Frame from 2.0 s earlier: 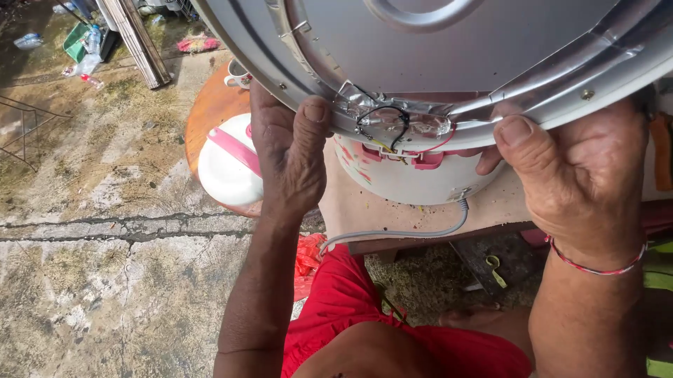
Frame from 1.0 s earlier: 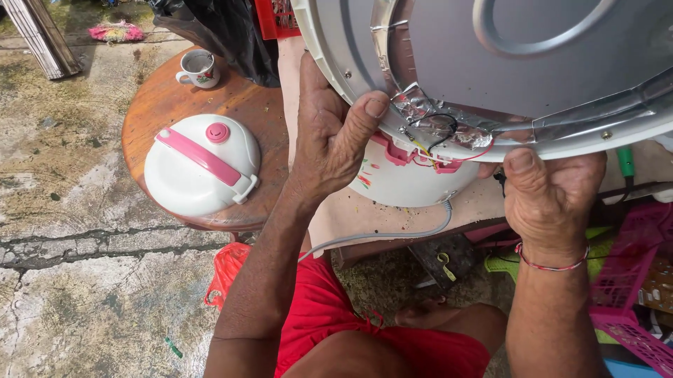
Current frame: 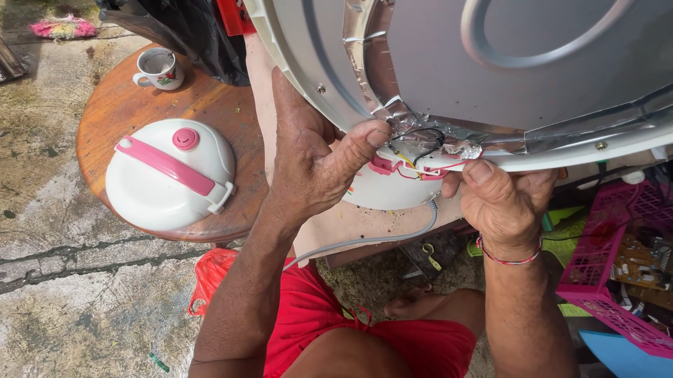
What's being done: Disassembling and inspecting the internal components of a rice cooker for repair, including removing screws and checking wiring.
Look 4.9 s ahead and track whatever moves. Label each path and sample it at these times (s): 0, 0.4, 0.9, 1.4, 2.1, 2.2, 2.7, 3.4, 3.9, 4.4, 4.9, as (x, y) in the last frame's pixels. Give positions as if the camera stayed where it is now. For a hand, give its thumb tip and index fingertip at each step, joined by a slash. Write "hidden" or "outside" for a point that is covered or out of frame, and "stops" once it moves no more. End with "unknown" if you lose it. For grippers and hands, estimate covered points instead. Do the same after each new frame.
round metal inner lid with white rim: (496, 63) (504, 57) (473, 56) (453, 55) (431, 56) (421, 56) (414, 57) (421, 44) (426, 45) (452, 51) (450, 55)
left hand: (376, 124)/(329, 60) (378, 117)/(337, 51) (362, 128)/(325, 83) (351, 136)/(305, 86) (351, 155)/(301, 106) (349, 156)/(301, 110) (348, 159)/(301, 113) (352, 151)/(311, 113) (343, 150)/(321, 121) (354, 142)/(316, 100) (360, 162)/(331, 137)
right hand: (472, 168)/(504, 131) (479, 163)/(496, 138) (485, 157)/(499, 121) (478, 151)/(492, 111) (471, 152)/(488, 101) (470, 152)/(485, 105) (478, 142)/(521, 75) (477, 144)/(531, 70) (471, 164)/(557, 99) (492, 163)/(578, 84) (500, 170)/(586, 83)

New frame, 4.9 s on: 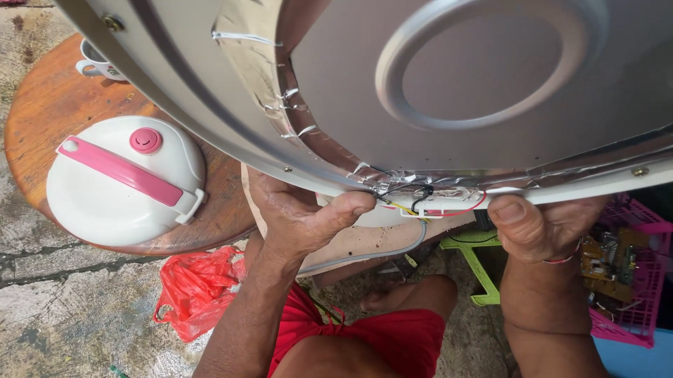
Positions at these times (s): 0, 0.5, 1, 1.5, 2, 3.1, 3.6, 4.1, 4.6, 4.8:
round metal inner lid with white rim: (468, 79) (498, 78) (583, 106) (638, 119) (648, 147) (598, 139) (560, 112) (581, 107) (521, 94) (515, 67)
left hand: (369, 197)/(332, 163) (377, 183)/(325, 136) (414, 183)/(354, 89) (459, 205)/(416, 71) (469, 213)/(461, 86) (410, 214)/(382, 87) (402, 203)/(352, 91) (387, 190)/(370, 128) (388, 207)/(337, 113) (392, 194)/(336, 124)
right hand: (504, 196)/(604, 118) (540, 202)/(610, 133) (667, 214)/(603, 105) (605, 198)/(578, 118) (593, 212)/(577, 154) (600, 218)/(624, 151) (574, 210)/(593, 154) (542, 201)/(581, 160) (427, 235)/(503, 181) (389, 214)/(465, 160)

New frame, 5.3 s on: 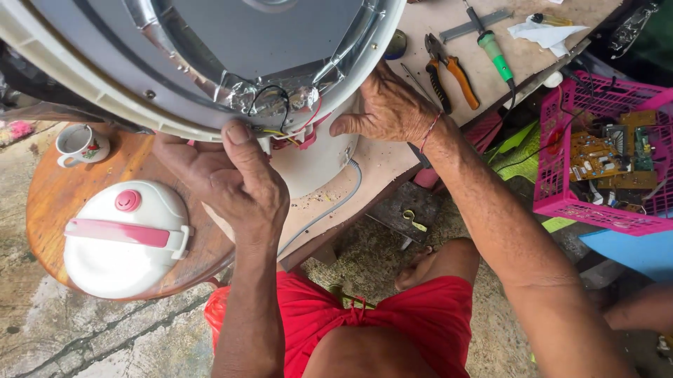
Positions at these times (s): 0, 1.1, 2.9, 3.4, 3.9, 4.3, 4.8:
round metal inner lid with white rim: (237, 37) (271, 62) (237, 58) (238, 63) (293, 58) (303, 58) (298, 58)
black-handled screwdriver: (419, 153) (406, 256) (418, 125) (399, 119) (398, 139) (383, 150) (436, 168)
left hand: (226, 130)/(233, 129) (226, 120)/(178, 93) (230, 132)/(142, 98) (221, 145)/(111, 103) (236, 128)/(175, 88) (229, 137)/(124, 73) (237, 136)/(144, 78)
right hand: (337, 132)/(341, 48) (416, 281)/(410, 235) (506, 113)/(477, 113) (473, 81)/(457, 76) (482, 124)/(465, 107) (480, 153)/(466, 119) (490, 205)/(489, 174)

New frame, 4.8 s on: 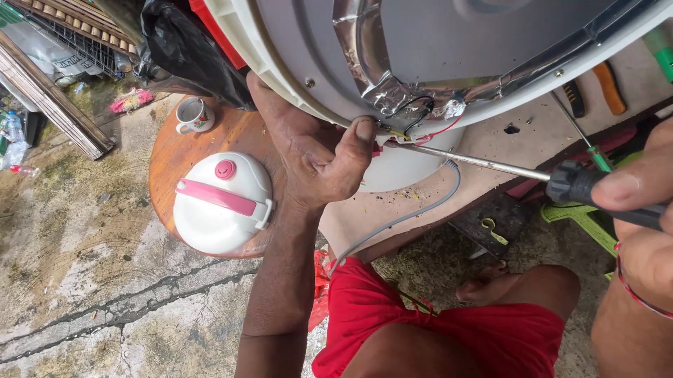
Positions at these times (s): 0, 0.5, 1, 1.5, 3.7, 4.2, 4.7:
round metal inner lid with white rim: (447, 42) (438, 36) (426, 36) (433, 32) (412, 34) (361, 38) (409, 35)
black-handled screwdriver: (557, 181) (562, 151) (561, 136) (554, 133) hidden hidden (426, 165)
left hand: (363, 122)/(287, 56) (361, 108)/(314, 52) (361, 119)/(315, 60) (362, 109)/(279, 33) (346, 130)/(267, 59) (287, 105)/(211, 59) (317, 65)/(210, 15)
right hand: (632, 236)/(637, 197) outside/(649, 149) outside/(657, 125) outside/(660, 129) unknown

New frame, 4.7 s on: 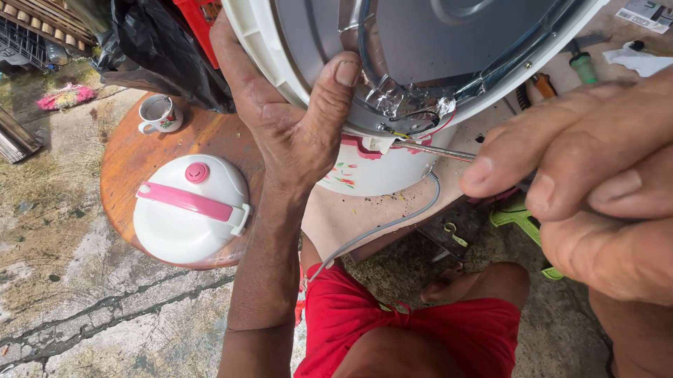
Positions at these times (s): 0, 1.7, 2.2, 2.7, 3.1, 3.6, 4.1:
round metal inner lid with white rim: (431, 42) (422, 25) (404, 19) (472, 30) (437, 34) (383, 26) (380, 24)
black-handled screwdriver: (463, 156) hidden hidden (523, 192) (511, 189) (484, 157) (507, 101)
left hand: (342, 62)/(233, 1) (331, 75)/outside (321, 84)/(266, 22) (333, 87)/(267, 24) (321, 97)/(241, 41) (305, 56)/(252, 20) (305, 85)/(256, 49)

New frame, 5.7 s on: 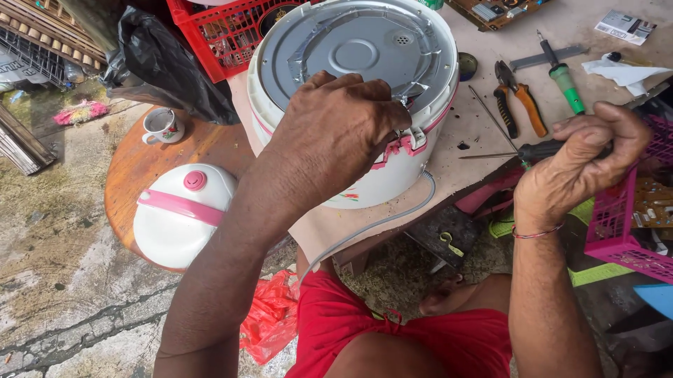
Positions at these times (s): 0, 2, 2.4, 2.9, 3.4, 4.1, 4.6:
black-handled screwdriver: (528, 153) (439, 159) stops
left hand: (380, 132)/(385, 135) (332, 139)/(326, 146) (381, 120)/(375, 126) (364, 124)/(367, 128) (360, 133)/(365, 133) (359, 116)/(370, 94) (369, 111)/(365, 104)
right hand: (599, 135)/(597, 115) outside (527, 299)/(528, 288) (408, 134)/(400, 124) (397, 124)/(406, 123) (406, 129)/(414, 127) (402, 137)/(409, 127)

